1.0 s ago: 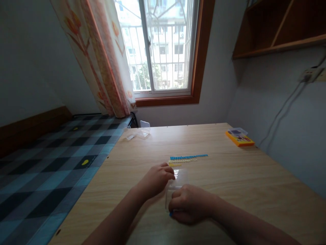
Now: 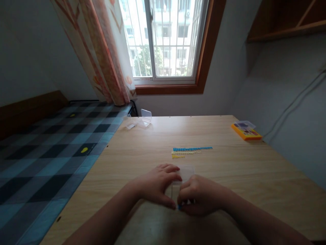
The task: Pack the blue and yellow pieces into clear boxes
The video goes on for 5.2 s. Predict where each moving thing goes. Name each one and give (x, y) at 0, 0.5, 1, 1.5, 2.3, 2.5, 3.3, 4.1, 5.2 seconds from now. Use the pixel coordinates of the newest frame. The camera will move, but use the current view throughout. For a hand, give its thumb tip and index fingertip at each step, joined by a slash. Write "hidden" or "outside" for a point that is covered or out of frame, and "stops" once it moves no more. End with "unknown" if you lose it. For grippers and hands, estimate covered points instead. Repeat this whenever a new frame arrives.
small blue piece: (180, 208) (179, 201) (178, 196) (179, 197) (184, 201) (183, 202) (180, 195) (180, 194) (179, 190)
left hand: (174, 212)/(182, 184) (176, 212)/(182, 181) (172, 178)/(178, 176) (170, 197)/(177, 182) (172, 199)/(176, 185) stops
right hand: (184, 207)/(183, 210) (182, 193)/(187, 197) (184, 195)/(186, 198) (185, 196)/(186, 198) (188, 205)/(186, 206) (188, 203)/(186, 206) (186, 194)/(187, 199) (188, 194)/(185, 200) (189, 191)/(186, 198)

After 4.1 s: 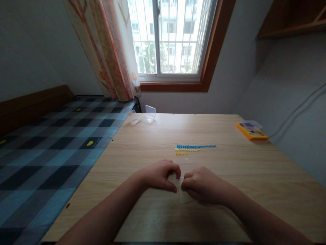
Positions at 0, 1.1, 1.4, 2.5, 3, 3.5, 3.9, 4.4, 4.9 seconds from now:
clear hinged plastic box: (185, 174) (186, 174) (186, 175) (187, 173) (186, 173) (188, 179) stops
small blue piece: (182, 189) (182, 185) (181, 185) (179, 182) (175, 183) stops
small blue piece: hidden hidden hidden hidden hidden hidden hidden (177, 142) (184, 153)
left hand: (175, 194)/(178, 180) (176, 195)/(179, 179) (176, 194)/(180, 178) (177, 195)/(183, 176) (176, 167)/(168, 165) (178, 172)/(176, 174) stops
right hand: (191, 190)/(187, 195) (191, 187)/(188, 193) (191, 188)/(192, 193) (187, 186)/(188, 192) (187, 187)/(189, 192) (195, 155)/(189, 156) (180, 141)/(179, 142) (177, 140)/(177, 141) (177, 142)/(177, 141)

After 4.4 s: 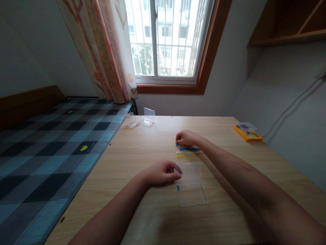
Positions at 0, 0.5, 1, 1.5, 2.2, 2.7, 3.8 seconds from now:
small blue piece: (177, 145) (185, 156) (205, 182) (186, 191) (181, 186) stops
right hand: (177, 143)/(177, 143) (177, 145)/(177, 144) (207, 185)/(204, 182) (191, 192)/(192, 195) (188, 189)/(189, 193) stops

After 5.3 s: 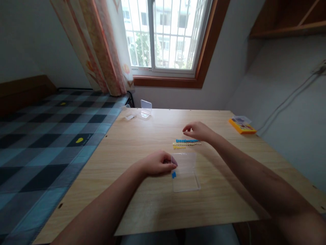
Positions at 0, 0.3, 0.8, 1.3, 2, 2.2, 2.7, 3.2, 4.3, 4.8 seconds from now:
small blue piece: (177, 141) (177, 141) (183, 137) (190, 132) (182, 181) (181, 180) (180, 178) (177, 176) stops
left hand: (176, 168)/(176, 170) (176, 168)/(175, 171) (177, 168)/(175, 171) (175, 169)/(175, 171) (173, 169)/(176, 172) (173, 169)/(176, 172) (171, 177)/(176, 172) (172, 177)/(177, 172) (170, 174)/(177, 172) (171, 175)/(177, 171)
right hand: (185, 133)/(183, 133) (178, 140)/(178, 139) (177, 135)/(177, 135) (191, 133)/(190, 133) (186, 180)/(187, 183) (185, 180)/(187, 183) (184, 179)/(186, 183) (184, 179)/(184, 182) (184, 180)/(187, 184) (188, 176)/(183, 176)

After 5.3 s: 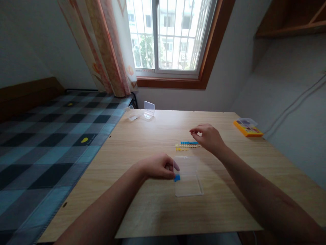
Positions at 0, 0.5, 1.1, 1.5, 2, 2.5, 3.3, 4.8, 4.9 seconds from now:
small blue piece: (182, 143) (182, 143) (181, 141) hidden hidden hidden (185, 181) (181, 177) (182, 176)
right hand: (192, 132)/(190, 133) (183, 140)/(181, 141) (180, 138)/(182, 139) (179, 139)/(180, 140) (191, 121)/(191, 123) (194, 184)/(198, 191) (191, 183)/(194, 188) (188, 180)/(187, 183) (196, 169)/(191, 169)

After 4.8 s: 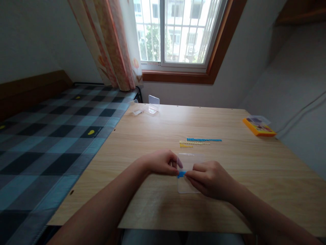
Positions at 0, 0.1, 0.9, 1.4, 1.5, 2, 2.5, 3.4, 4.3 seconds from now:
right hand: (191, 177)/(189, 180) (200, 167)/(195, 167) (208, 141)/(201, 134) (198, 137)/(194, 135) (198, 137)/(193, 136) (197, 135)/(193, 135) (199, 133)/(195, 133) (204, 133)/(202, 134) (206, 134)/(206, 134)

